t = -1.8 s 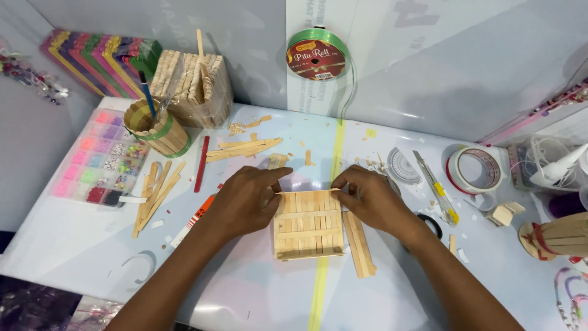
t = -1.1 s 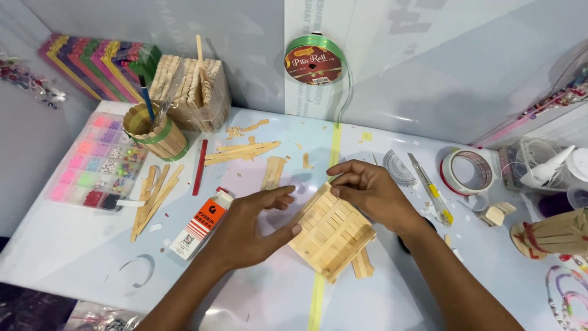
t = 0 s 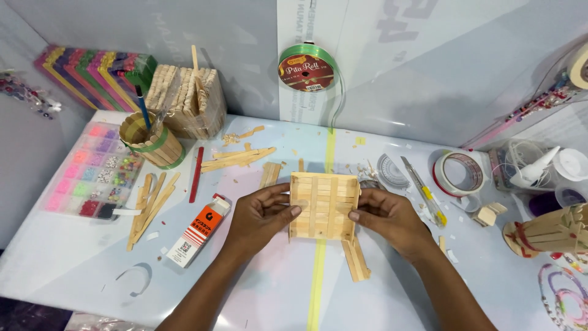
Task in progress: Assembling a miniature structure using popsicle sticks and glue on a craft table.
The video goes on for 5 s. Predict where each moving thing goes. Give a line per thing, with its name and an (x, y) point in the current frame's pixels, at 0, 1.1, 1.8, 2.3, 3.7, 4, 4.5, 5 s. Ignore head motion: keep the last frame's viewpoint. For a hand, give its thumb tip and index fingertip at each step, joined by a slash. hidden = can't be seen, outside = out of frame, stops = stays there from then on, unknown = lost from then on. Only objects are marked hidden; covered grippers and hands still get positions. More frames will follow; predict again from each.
popsicle stick structure with side walls: (323, 206) (326, 210) (327, 210) (327, 210) (339, 211) stops
left hand: (298, 212)/(292, 186) (301, 221)/(296, 186) (301, 222)/(295, 187) (302, 222)/(297, 188) (319, 241)/(306, 207) stops
right hand: (350, 216)/(345, 198) (353, 218)/(347, 203) (352, 220)/(347, 204) (353, 219)/(348, 203) (374, 197)/(374, 198) stops

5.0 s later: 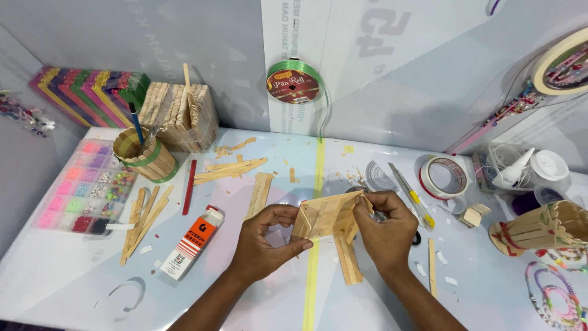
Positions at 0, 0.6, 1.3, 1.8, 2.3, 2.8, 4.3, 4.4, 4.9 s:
left hand: (310, 246)/(297, 214) (297, 229)/(292, 201) (295, 225)/(287, 196) (296, 218)/(290, 194) (295, 214)/(291, 192) (294, 216)/(290, 192) (295, 224)/(289, 193) stops
right hand: (362, 201)/(362, 201) (355, 204)/(360, 194) (352, 206)/(360, 188) (347, 198)/(353, 187) (347, 195)/(352, 187) (346, 197)/(352, 187) (344, 205)/(353, 187) stops

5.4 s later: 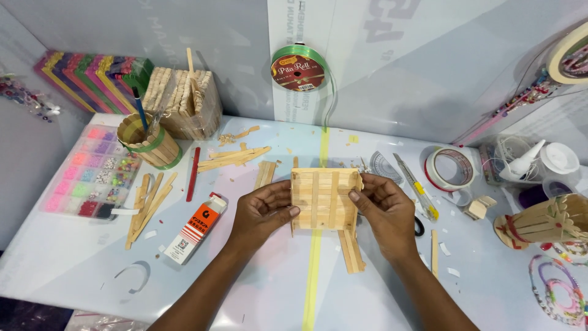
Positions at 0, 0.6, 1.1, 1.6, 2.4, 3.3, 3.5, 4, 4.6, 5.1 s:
popsicle stick structure with side walls: (325, 199) (325, 199) (327, 198) (330, 184) (322, 183) (320, 213) (322, 213) stops
left hand: (298, 213)/(293, 183) (298, 213)/(293, 182) (286, 200)/(290, 178) (293, 200)/(295, 178) (282, 178)/(285, 167) (294, 187)/(297, 185) (294, 190)/(296, 190) (296, 189)/(299, 187) (290, 186)/(297, 178) (287, 187)/(295, 179)
right hand: (349, 195)/(360, 176) (349, 195)/(359, 177) (359, 188)/(359, 178) (361, 185)/(362, 177) (351, 202)/(347, 181) (359, 198)/(360, 176) (357, 197)/(359, 177) (356, 196)/(357, 178) (361, 194)/(366, 179) (359, 196)/(368, 183)

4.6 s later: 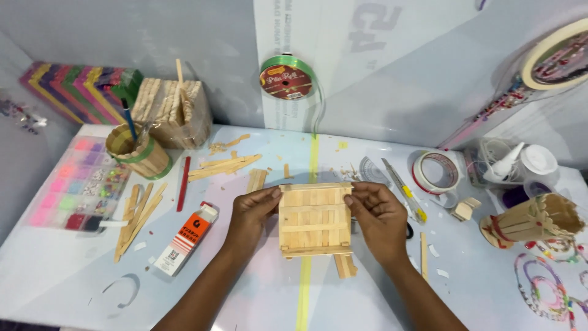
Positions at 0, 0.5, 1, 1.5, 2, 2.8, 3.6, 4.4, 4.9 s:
popsicle stick structure with side walls: (315, 221) (314, 221) (328, 222) (334, 228) (336, 230) (329, 255) (310, 252) (310, 254) (316, 262)
left hand: (281, 193)/(287, 184) (278, 194)/(286, 185) (290, 207)/(296, 193) (306, 218)/(310, 206) (305, 219)/(312, 209) (308, 214)/(319, 207) (305, 223)/(311, 216) (305, 222)/(312, 219) (318, 240)/(306, 196)
right hand: (351, 199)/(355, 184) (348, 201)/(357, 187) (360, 199)/(363, 187) (361, 203)/(362, 188) (360, 203)/(361, 191) (333, 215)/(328, 205) (317, 227)/(317, 221) (312, 225)/(317, 221) (314, 225)/(315, 215)

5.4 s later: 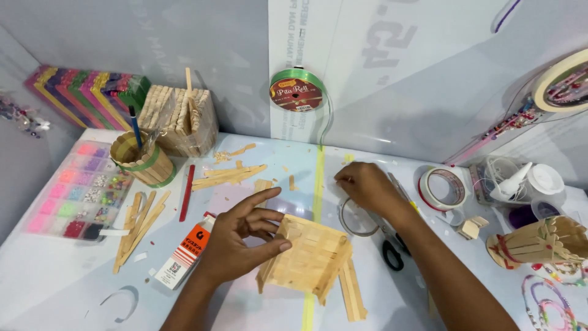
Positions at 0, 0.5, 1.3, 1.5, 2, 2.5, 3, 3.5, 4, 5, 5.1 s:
popsicle stick structure with side walls: (307, 258) (307, 256) (297, 268) (297, 266) (305, 245) (305, 225) (329, 222) stops
tiny wood chip: hidden hidden hidden hidden hidden (312, 213) (314, 230) hidden hidden (318, 234) (317, 234)
left hand: (289, 246)/(277, 191) (281, 252)/(267, 190) (274, 258)/(267, 193) (276, 258)/(269, 193) (282, 250)/(268, 191) (307, 239)/(281, 207) (320, 250)/(298, 221) (324, 253)/(305, 227) (324, 253)/(307, 230) (322, 251)/(299, 224) (323, 252)/(300, 224)
right hand: (345, 182)/(337, 181) (345, 179)/(344, 180) (303, 189)/(298, 188) (297, 189)/(296, 190) (309, 183)/(308, 185) (317, 217)/(312, 212) (318, 234)/(319, 229) (319, 238)/(335, 231) stops

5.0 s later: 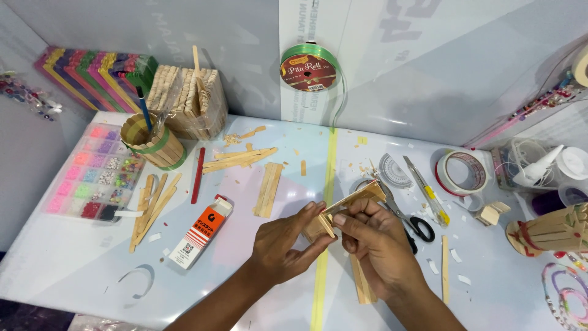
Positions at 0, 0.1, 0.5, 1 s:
left hand: (334, 235)/(311, 206) (335, 236)/(312, 207) (337, 237)/(315, 211) (324, 227)/(295, 191)

